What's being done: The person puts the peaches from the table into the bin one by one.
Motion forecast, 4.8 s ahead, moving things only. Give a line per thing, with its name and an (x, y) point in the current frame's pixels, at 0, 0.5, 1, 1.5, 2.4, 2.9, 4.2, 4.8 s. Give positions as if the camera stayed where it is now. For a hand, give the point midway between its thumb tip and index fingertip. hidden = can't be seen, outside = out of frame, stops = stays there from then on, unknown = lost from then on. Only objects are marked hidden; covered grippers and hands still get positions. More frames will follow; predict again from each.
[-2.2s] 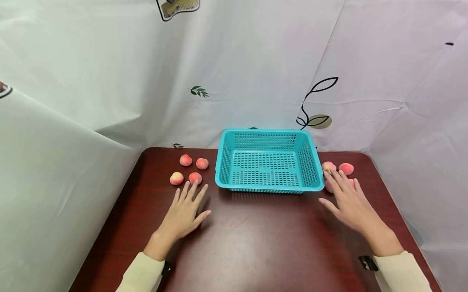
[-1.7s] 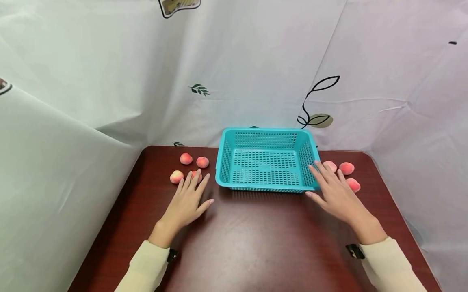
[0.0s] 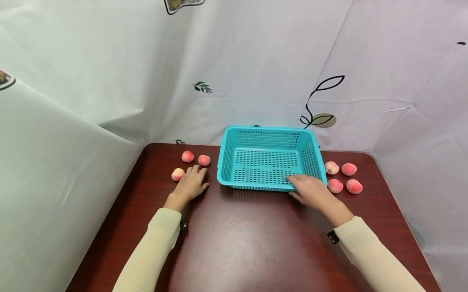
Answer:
pink-red peach: hidden hidden hidden hidden (209, 145) (222, 135) hidden hidden
left hand: (202, 178) (198, 177) (198, 178) (195, 173) (210, 151) (223, 140) (244, 142) (246, 149)

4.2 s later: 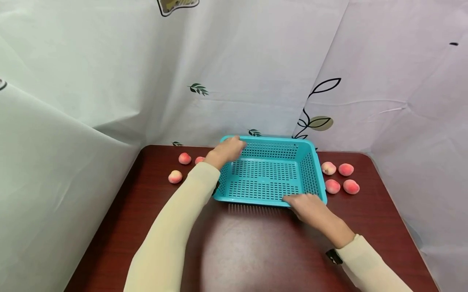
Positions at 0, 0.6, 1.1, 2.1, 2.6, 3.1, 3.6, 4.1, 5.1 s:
left hand: (240, 150) (242, 158) (241, 162) (241, 165) (242, 163) (243, 164) (244, 161) (245, 152) (233, 147)

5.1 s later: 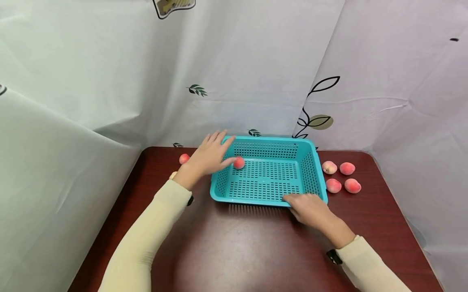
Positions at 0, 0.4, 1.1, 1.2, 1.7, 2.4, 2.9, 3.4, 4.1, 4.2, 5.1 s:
left hand: (232, 148) (214, 153) (187, 168) (184, 170) (183, 178) (182, 180) (178, 181) (178, 181) (177, 178) (178, 175) (199, 154)

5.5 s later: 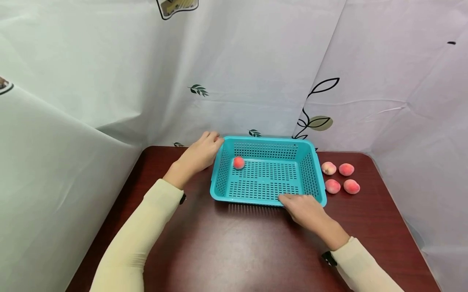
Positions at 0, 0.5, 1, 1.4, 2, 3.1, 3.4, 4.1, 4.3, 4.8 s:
left hand: (216, 145) (234, 139) (247, 144) (254, 152) (255, 160) (256, 166) (256, 168) (257, 166) (259, 163) (258, 156)

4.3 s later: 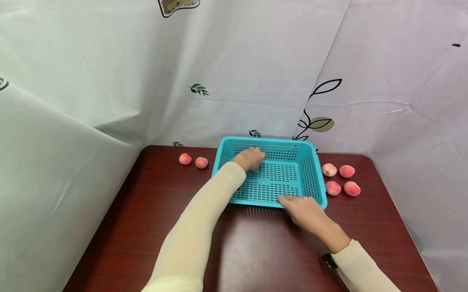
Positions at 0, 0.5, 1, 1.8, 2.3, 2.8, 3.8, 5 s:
left hand: (259, 164) (258, 157) (247, 153) (223, 145) (207, 144) (208, 154) (207, 164) (201, 162)

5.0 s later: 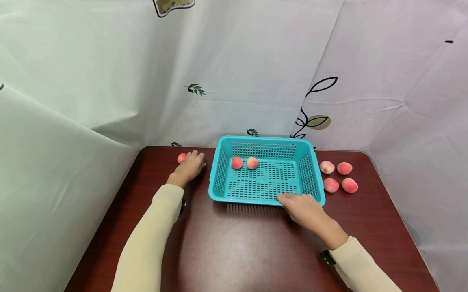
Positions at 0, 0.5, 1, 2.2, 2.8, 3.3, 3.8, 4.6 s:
left hand: (199, 162) (198, 154) (203, 145) (235, 133) (257, 139) (265, 148) (270, 156) (270, 165)

